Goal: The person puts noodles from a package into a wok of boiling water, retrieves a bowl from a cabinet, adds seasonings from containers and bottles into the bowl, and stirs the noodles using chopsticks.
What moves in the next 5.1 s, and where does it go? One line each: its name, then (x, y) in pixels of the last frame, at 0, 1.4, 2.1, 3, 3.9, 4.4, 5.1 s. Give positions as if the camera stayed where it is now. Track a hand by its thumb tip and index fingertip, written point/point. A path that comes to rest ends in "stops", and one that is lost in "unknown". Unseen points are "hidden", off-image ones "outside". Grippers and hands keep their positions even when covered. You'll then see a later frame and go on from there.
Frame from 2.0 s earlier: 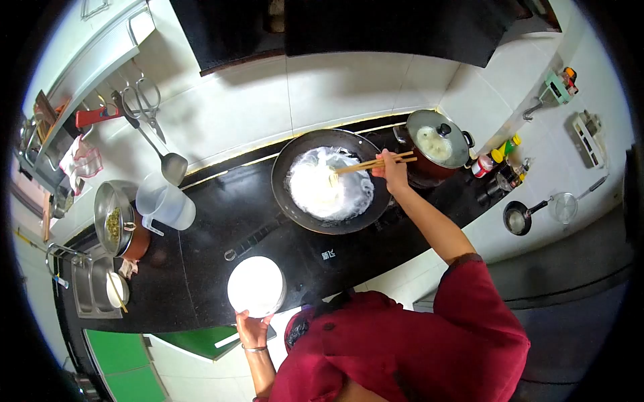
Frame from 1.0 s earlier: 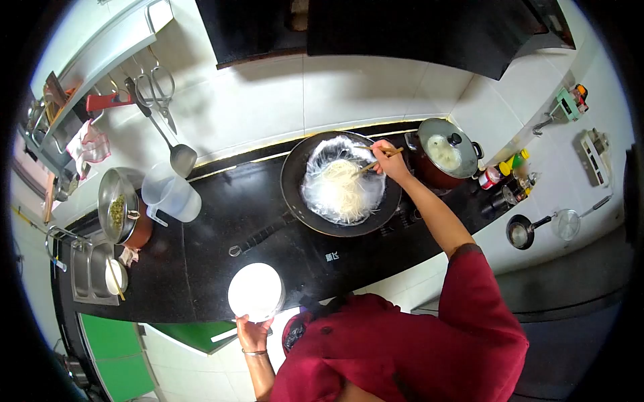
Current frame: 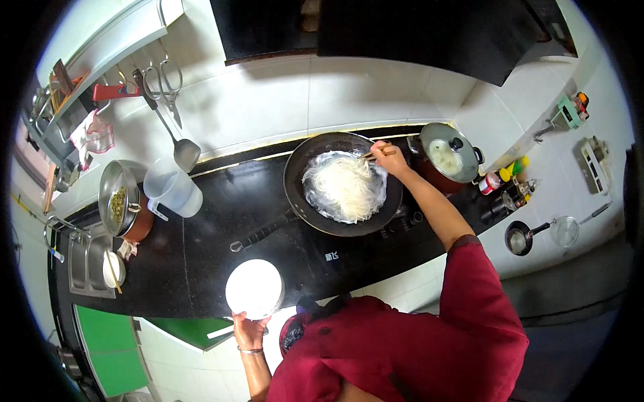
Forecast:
wooden chopsticks: (374, 155) (375, 164) (349, 172) (363, 203) (365, 172) (359, 168) (360, 209)
white noodles: (345, 186) (337, 186) (325, 192) (334, 191) (335, 190) (324, 188) (334, 192)
right hand: (372, 148)/(373, 151) (371, 156)/(369, 157) (358, 162)/(354, 169) (362, 203)/(361, 203) (365, 161)/(361, 168) (366, 158)/(360, 164) (359, 207)/(360, 212)

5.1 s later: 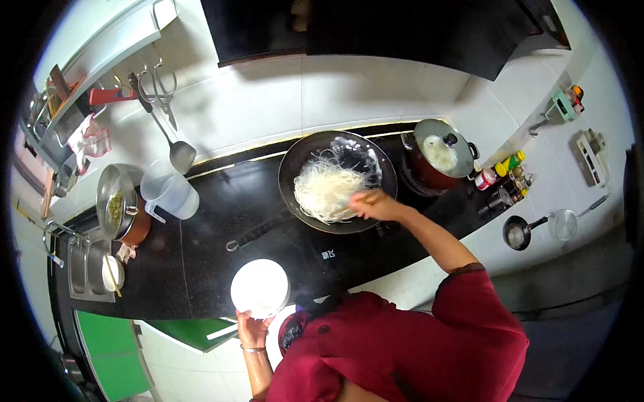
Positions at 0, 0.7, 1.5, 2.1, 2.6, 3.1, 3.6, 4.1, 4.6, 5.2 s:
wooden chopsticks: (354, 206) (374, 161) (361, 158) (383, 176) (339, 204) (367, 171) (346, 173) (386, 162) (385, 182) (415, 235)
large white bowl: (260, 288) (256, 290) (255, 290) (258, 287) (260, 288) (259, 292) (258, 293) (261, 288) (268, 283) (310, 285)
left hand: (250, 312)/(246, 296) (246, 314)/(241, 298) (244, 314)/(240, 299) (246, 311)/(243, 296) (248, 311)/(244, 296) (247, 316)/(244, 299) (246, 317)/(243, 300) (249, 312)/(245, 296) (252, 307)/(248, 287) (278, 300)/(292, 277)
right hand: (353, 204)/(354, 209) (371, 153)/(369, 154) (371, 149)/(367, 153) (388, 163)/(384, 171) (344, 206)/(338, 206) (364, 161)/(361, 165) (352, 165)/(348, 169) (400, 152)/(392, 156) (384, 182)/(383, 184) (425, 232)/(416, 232)

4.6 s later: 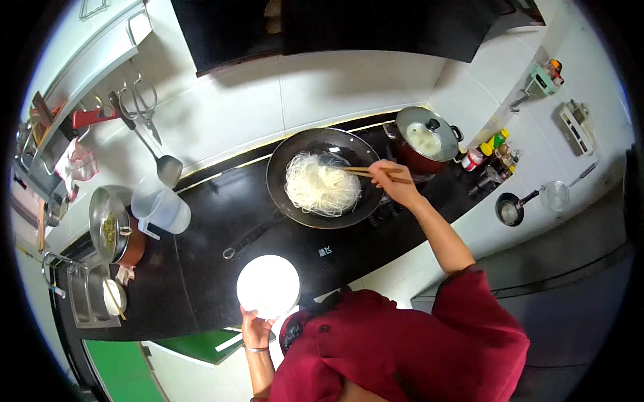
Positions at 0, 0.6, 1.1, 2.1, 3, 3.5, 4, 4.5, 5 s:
wooden chopsticks: (372, 173) (408, 221) (423, 256) (431, 200) (444, 191) (448, 190) (451, 189) stops
large white bowl: (269, 286) (310, 283) (421, 282) (453, 215) (462, 202) (465, 201) (468, 200) stops
left hand: (256, 312)/(250, 293) (281, 301)/(292, 277) (399, 282)/(407, 273) (439, 213)/(441, 212) (457, 201)/(449, 198) (460, 198)/(453, 197) (463, 197)/(456, 196) stops
right hand: (372, 172)/(371, 174) (418, 217)/(409, 217) (449, 264)/(438, 261) (477, 205)/(473, 205) (462, 170)/(460, 170) (483, 159)/(479, 165) (479, 164)/(478, 164) stops

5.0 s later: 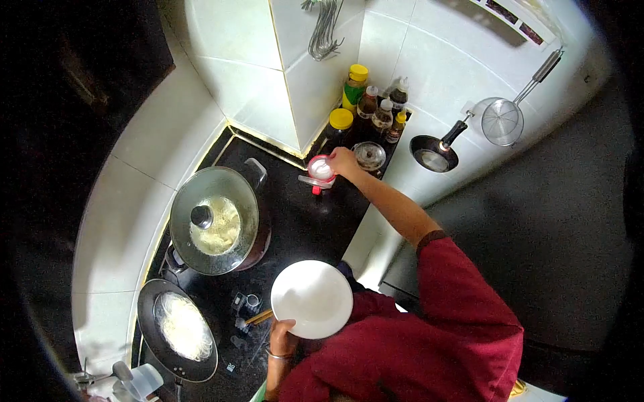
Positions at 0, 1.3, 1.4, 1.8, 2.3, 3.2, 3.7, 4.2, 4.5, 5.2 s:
wooden chopsticks: (269, 314) (268, 314) (269, 314) (264, 291) (258, 288) (255, 293) (253, 296) (255, 295) (261, 301) (259, 305)
large white bowl: (312, 298) (312, 298) (312, 297) (304, 269) (297, 263) (296, 267) (295, 270) (297, 269) (302, 278) (299, 282)
small white spoon: (325, 165) (328, 163) (330, 161) (332, 161) (309, 237) (308, 240) (314, 240) (323, 184) (336, 155) (328, 164)
left hand: (289, 322)/(293, 301) (290, 322)/(292, 301) (292, 320)/(294, 300) (288, 297)/(285, 274) (282, 292)/(275, 268) unknown
right hand: (329, 161)/(333, 159) (336, 160)/(336, 156) (340, 157)/(341, 156) (349, 155)/(350, 154) (322, 229)/(319, 225) (319, 239)/(317, 233) (326, 229)/(324, 226) (339, 180)/(336, 175) (345, 151)/(347, 151) (332, 165)/(338, 153)

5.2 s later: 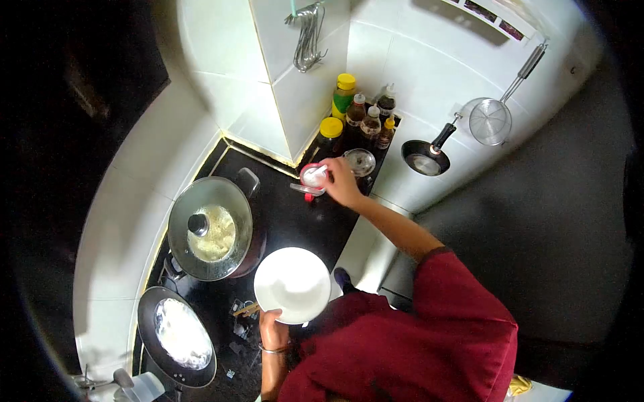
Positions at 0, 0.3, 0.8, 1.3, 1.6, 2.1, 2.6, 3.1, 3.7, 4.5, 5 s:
wooden chopsticks: (254, 309) (256, 306) (259, 308) (260, 299) (257, 291) (252, 303) (257, 299) (263, 286) (263, 295) (270, 295) (260, 319)
large white bowl: (292, 285) (296, 282) (296, 285) (301, 275) (298, 269) (288, 280) (297, 276) (305, 263) (304, 274) (302, 274) (296, 253)
dark sauce bottle with white nozzle: (369, 127) (369, 127) (370, 125) (396, 148) (354, 204) (332, 214) (347, 210) (374, 198) (376, 121) (361, 129) (361, 129)
left hand: (278, 312)/(274, 288) (280, 309)/(278, 285) (283, 310)/(281, 288) (284, 301)/(283, 284) (280, 295)/(274, 273) (276, 307)/(266, 284) (281, 302)/(272, 278) (288, 289)/(284, 266) (289, 298)/(284, 276) (291, 300)/(288, 282) (257, 311)/(274, 310)
right hand: (322, 173)/(327, 161) (327, 166)/(340, 144) (358, 136)/(378, 122) (389, 155)/(401, 132) (366, 211)/(352, 183) (344, 210)/(322, 210) (352, 212)/(332, 209) (376, 217)/(367, 183) (365, 132)/(380, 113) (323, 253)/(315, 248) (318, 245)/(309, 229)

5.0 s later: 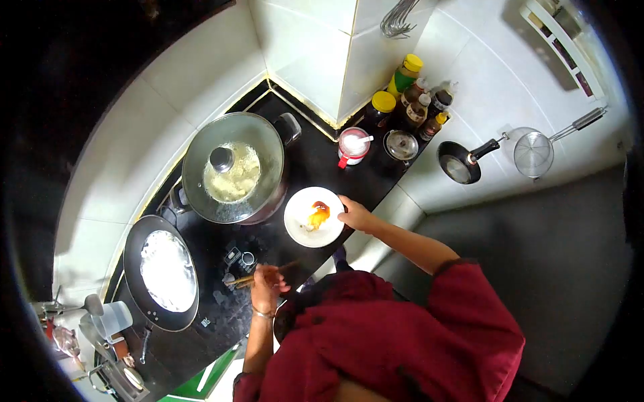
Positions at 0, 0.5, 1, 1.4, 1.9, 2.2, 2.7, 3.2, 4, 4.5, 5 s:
wooden chopsticks: (260, 275) (263, 275) (265, 274) (273, 265) (288, 240) (256, 251) (242, 271) (244, 270) (259, 255) (279, 246) (278, 253)
small dark bottle with yellow cap: (433, 127) (433, 127) (436, 123) (440, 142) (334, 233) (338, 214) (323, 208) (320, 208) (335, 232) (330, 246) (448, 150)
left hand: (259, 267)/(276, 270) (261, 264)/(274, 275) (267, 259)/(274, 273) (290, 256)/(289, 259) (307, 242)/(302, 235) (270, 246)/(274, 253) (256, 269)/(261, 274) (259, 267)/(262, 273) (273, 244)/(272, 246) (300, 252)/(295, 250) (304, 253)/(298, 245)
right hand: (340, 215)/(334, 196) (336, 209)/(340, 191) (423, 124)/(436, 119) (427, 148)/(441, 127) (349, 241)/(334, 220) (352, 219)/(343, 200) (333, 198)/(333, 193) (332, 199)/(331, 193) (345, 248)/(336, 220) (344, 258)/(331, 232) (431, 157)/(443, 142)

